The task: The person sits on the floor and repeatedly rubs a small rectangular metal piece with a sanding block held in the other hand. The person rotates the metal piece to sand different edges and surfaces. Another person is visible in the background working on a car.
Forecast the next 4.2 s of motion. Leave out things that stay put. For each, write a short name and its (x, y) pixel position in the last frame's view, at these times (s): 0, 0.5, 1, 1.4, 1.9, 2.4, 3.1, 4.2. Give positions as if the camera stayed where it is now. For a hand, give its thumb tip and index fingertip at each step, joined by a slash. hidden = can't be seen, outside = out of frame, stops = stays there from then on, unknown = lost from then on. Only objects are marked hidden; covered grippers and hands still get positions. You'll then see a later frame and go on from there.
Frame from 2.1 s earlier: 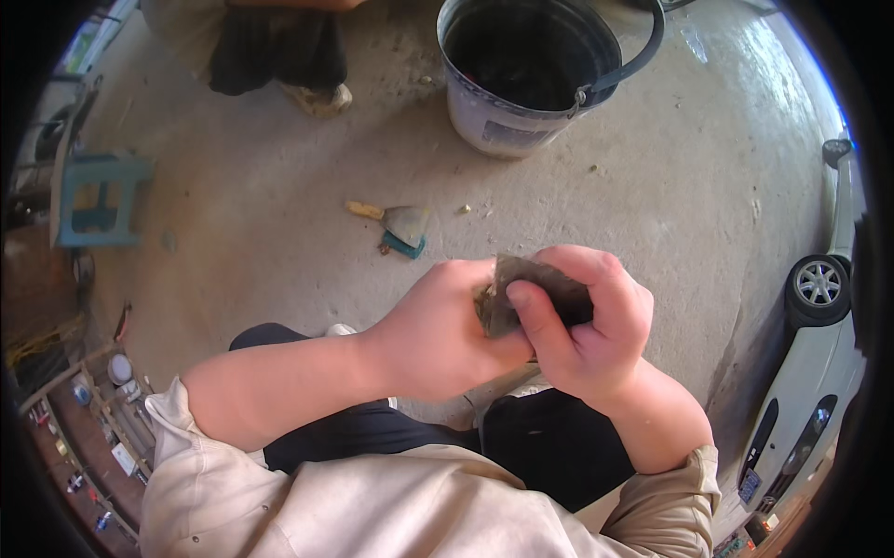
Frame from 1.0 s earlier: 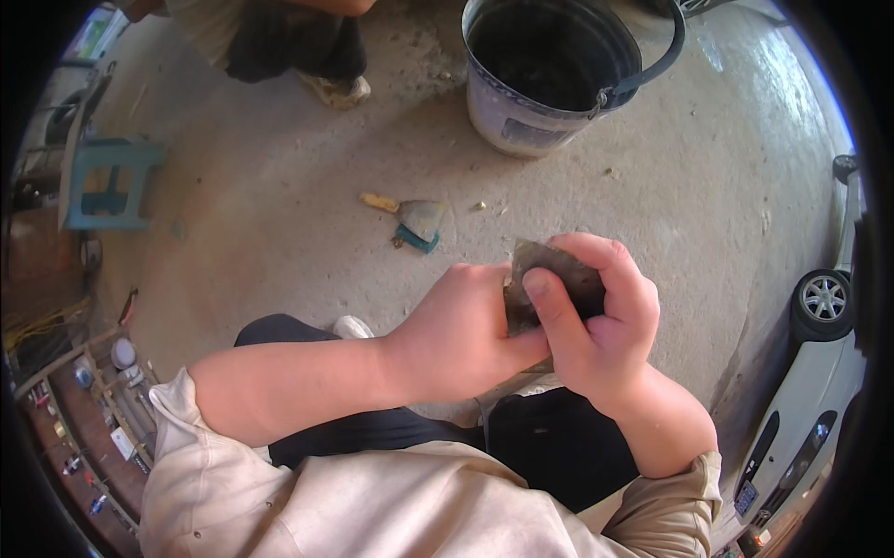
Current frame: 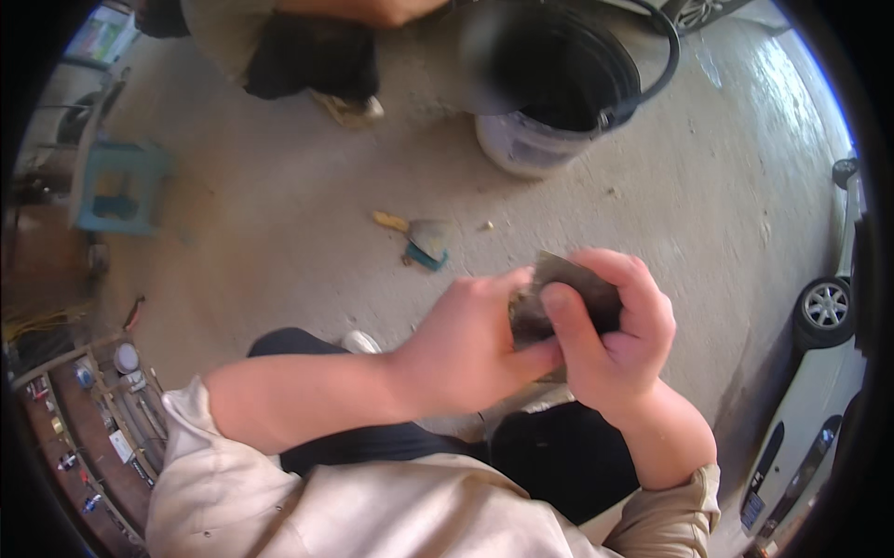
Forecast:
long metal scraper blade with yellow putty stains: (525, 324) (533, 339) (524, 283) (511, 306) (504, 274) (511, 268) (503, 220) (513, 276)
small dark metal scraper blade: (576, 294) (561, 307) (603, 266) (626, 272) (606, 254) (592, 237) (591, 262) (583, 285)
left hand: (558, 348)/(561, 307) (560, 353)/(550, 328) (535, 306)/(536, 259) (492, 316)/(504, 278) (495, 280)/(501, 243) (502, 265)/(511, 236) (503, 264)/(505, 216) (543, 304)/(560, 260)
right hand: (552, 292)/(571, 263) (543, 303)/(556, 285) (650, 211)/(643, 215) (641, 284)/(668, 265) (606, 264)/(604, 244) (603, 262)/(603, 236) (616, 240)/(634, 208) (580, 262)/(602, 237)

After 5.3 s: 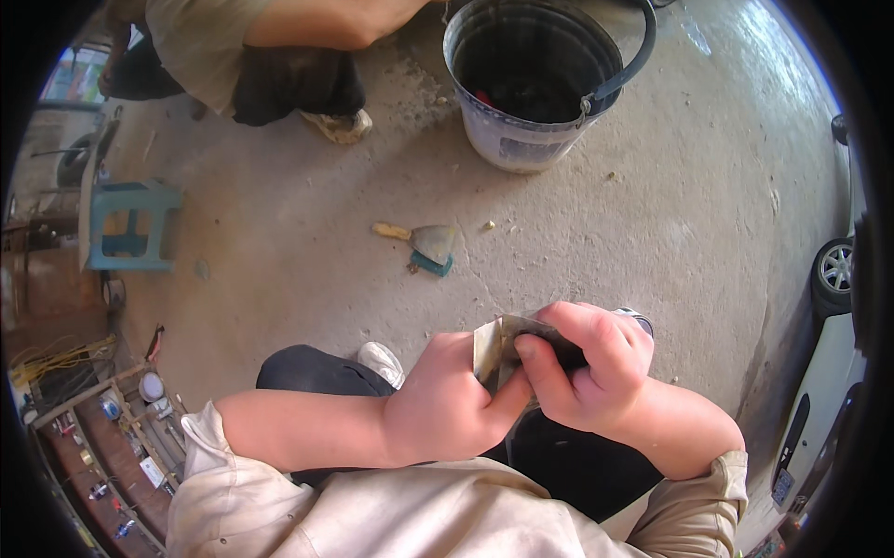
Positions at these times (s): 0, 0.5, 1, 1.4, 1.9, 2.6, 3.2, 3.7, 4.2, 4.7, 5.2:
long metal scraper blade with yellow putty stains: (493, 354) (505, 312) (500, 348) (499, 364) (506, 357) (509, 355) (524, 372) (512, 372) (526, 378) (565, 325) (515, 242)
small dark metal scraper blade: (542, 349) (570, 302) (558, 333) (541, 353) (567, 339) (572, 334) (582, 362) (560, 355) (565, 358) (637, 262) (569, 279)
left hand: (524, 382)/(532, 363) (547, 332)/(555, 280) (534, 364)/(549, 297) (533, 384)/(550, 329) (538, 375)/(537, 314) (555, 374)/(550, 325) (543, 389)/(540, 328) (543, 385)/(538, 348) (544, 395)/(537, 353) (559, 321)/(547, 242) (518, 232)/(475, 185)
right hand: (523, 333)/(541, 321) (542, 300)/(568, 276) (543, 322)/(561, 303) (525, 340)/(539, 323) (548, 323)/(570, 307) (549, 330)/(572, 307) (559, 343)/(581, 334) (544, 344)/(563, 325) (550, 338)/(569, 315) (639, 240)/(644, 220) (574, 252)/(571, 237)

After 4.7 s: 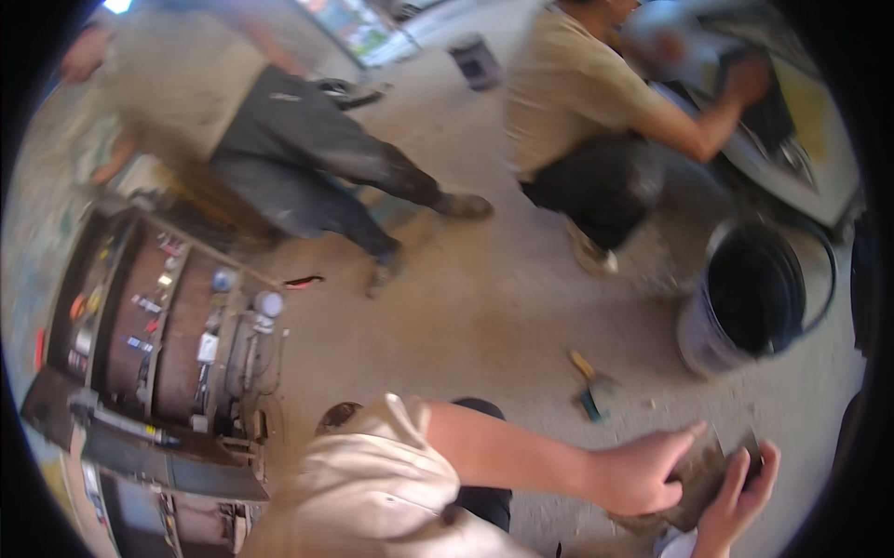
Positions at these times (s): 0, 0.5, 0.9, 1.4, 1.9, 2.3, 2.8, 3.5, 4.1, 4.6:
long metal scraper blade with yellow putty stains: (684, 491) (682, 424) (675, 441) (661, 463) (689, 470) (677, 473) (689, 450) (684, 453) (693, 437) (691, 429)
small dark metal scraper blade: (743, 472) (701, 464) (729, 441) (713, 469) (712, 466) (700, 464) (721, 457) (715, 460) (690, 462) (686, 458)
left hand: (686, 485)/(705, 433) (690, 418)/(679, 370) (681, 437)/(682, 386) (658, 472)/(694, 417) outside/(717, 401) outside/(719, 403) (648, 503)/(698, 394) (674, 488)/(707, 425) (684, 463)/(719, 419) (689, 449)/(721, 415)
right hand: (753, 455)/(763, 443) (714, 447)/(718, 436) (736, 441)/(740, 428) (720, 451)/(748, 423) (736, 434)/(743, 417) (728, 431)/(730, 418) (725, 441)/(760, 417) (719, 439)/(736, 427) (706, 443)/(721, 434) (697, 443)/(709, 434)

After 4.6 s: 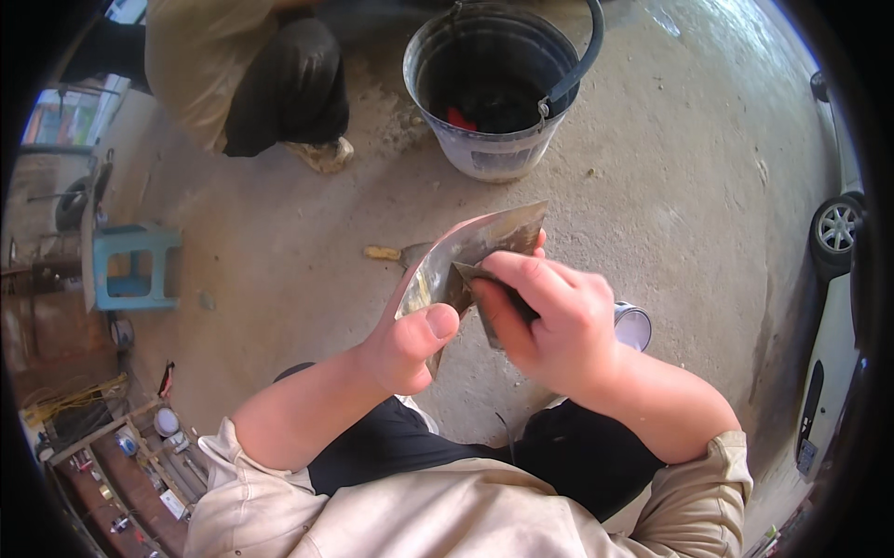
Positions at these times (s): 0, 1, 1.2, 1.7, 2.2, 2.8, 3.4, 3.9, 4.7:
long metal scraper blade with yellow putty stains: (454, 272) (475, 254) (467, 268) (468, 280) (469, 331) (480, 287) (458, 281) (448, 241) (467, 293)
small dark metal scraper blade: (494, 297) (477, 327) (525, 264) (514, 277) (492, 314) (551, 265) (539, 235) (569, 236) (533, 276)
left hand: (446, 312)/(505, 222) (431, 264)/(523, 222) (462, 282)/(512, 220) (483, 318)/(517, 267) (491, 354)/(531, 309) (485, 331)/(505, 274) (448, 289)/(462, 261) (429, 249)/(433, 223) (483, 289)/(493, 260)
right hand: (498, 270)/(502, 254) (479, 286)/(480, 265) (508, 242)/(513, 217) (493, 263)/(495, 235) (477, 313)/(475, 283) (560, 197)/(573, 194) (556, 252)/(549, 238) (577, 223)/(579, 207) (523, 247)/(537, 219)

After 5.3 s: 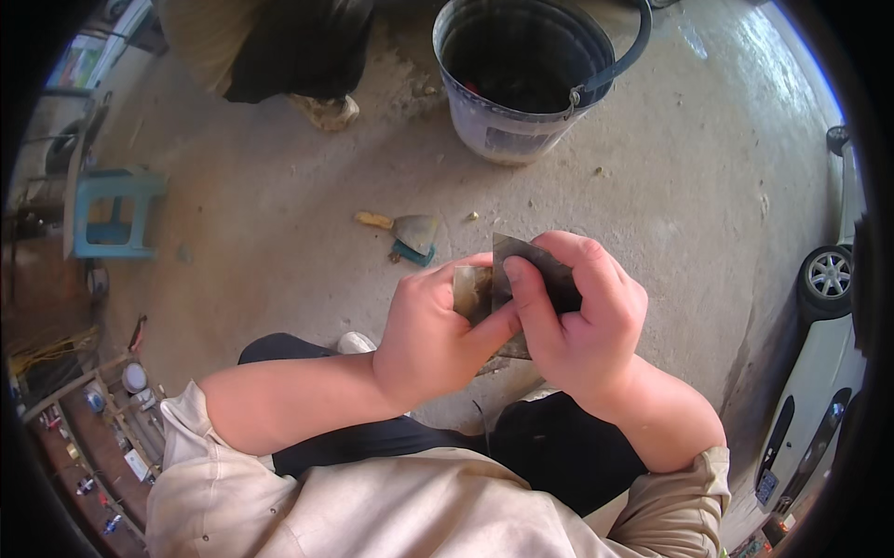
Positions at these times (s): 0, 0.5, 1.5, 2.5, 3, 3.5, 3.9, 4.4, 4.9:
long metal scraper blade with yellow putty stains: (478, 297) (492, 333) (491, 363) (474, 384) (460, 311) (502, 276) (509, 301) (506, 299) (500, 324)
small dark metal scraper blade: (531, 289) (534, 320) (532, 339) (511, 317) (543, 281) (567, 292) (560, 302) (546, 292) (525, 318)
left hand: (521, 307)/(512, 284) (525, 346)/(510, 344) (521, 364)/(511, 346) (498, 341)/(501, 311) (467, 302)/(490, 255) (533, 311)/(540, 226) (536, 337)/(548, 261) (543, 336)/(545, 295) (525, 350)/(525, 317)
right hand: (520, 264)/(542, 250) (518, 303)/(536, 294) (518, 318)/(532, 313) (488, 312)/(501, 289) (536, 220)/(549, 205) (568, 247)/(590, 226) (541, 285)/(564, 264) (527, 284)/(549, 256) (510, 300)/(526, 279)

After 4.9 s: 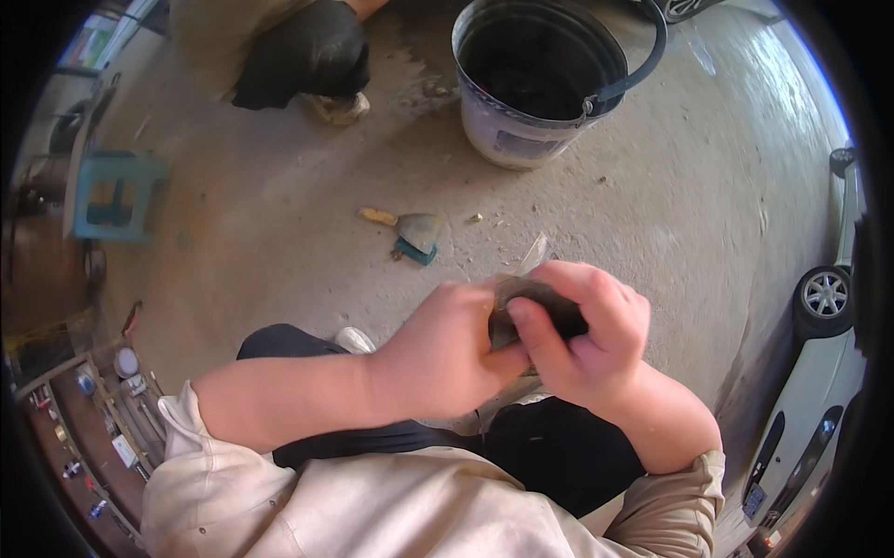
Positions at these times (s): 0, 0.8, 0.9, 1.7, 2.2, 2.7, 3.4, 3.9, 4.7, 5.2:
long metal scraper blade with yellow putty stains: (508, 321) (457, 248) (460, 251) (484, 283) (484, 259) (451, 295) (488, 285) (484, 294) (497, 316) (497, 296)
small dark metal scraper blade: (536, 314) (570, 235) (570, 236) (567, 262) (569, 259) (560, 266) (578, 256) (561, 274) (583, 283) (593, 274)
left hand: (532, 347)/(533, 315) (459, 227)/(462, 212) (467, 234)/(467, 215) (505, 318)/(463, 295) (387, 338)/(529, 184) (373, 387)/(537, 222) (487, 376)/(544, 216) (485, 367)/(537, 235) (487, 387)/(551, 254) (509, 359)/(555, 249)
right hand: (522, 297)/(539, 275) (568, 262)/(558, 229) (563, 268)/(554, 241) (572, 217)/(570, 210) (567, 225)/(585, 206) (559, 241)/(588, 198) (579, 224)/(601, 200) (558, 247)/(577, 220) (573, 260)/(595, 230) (578, 248)/(600, 219)

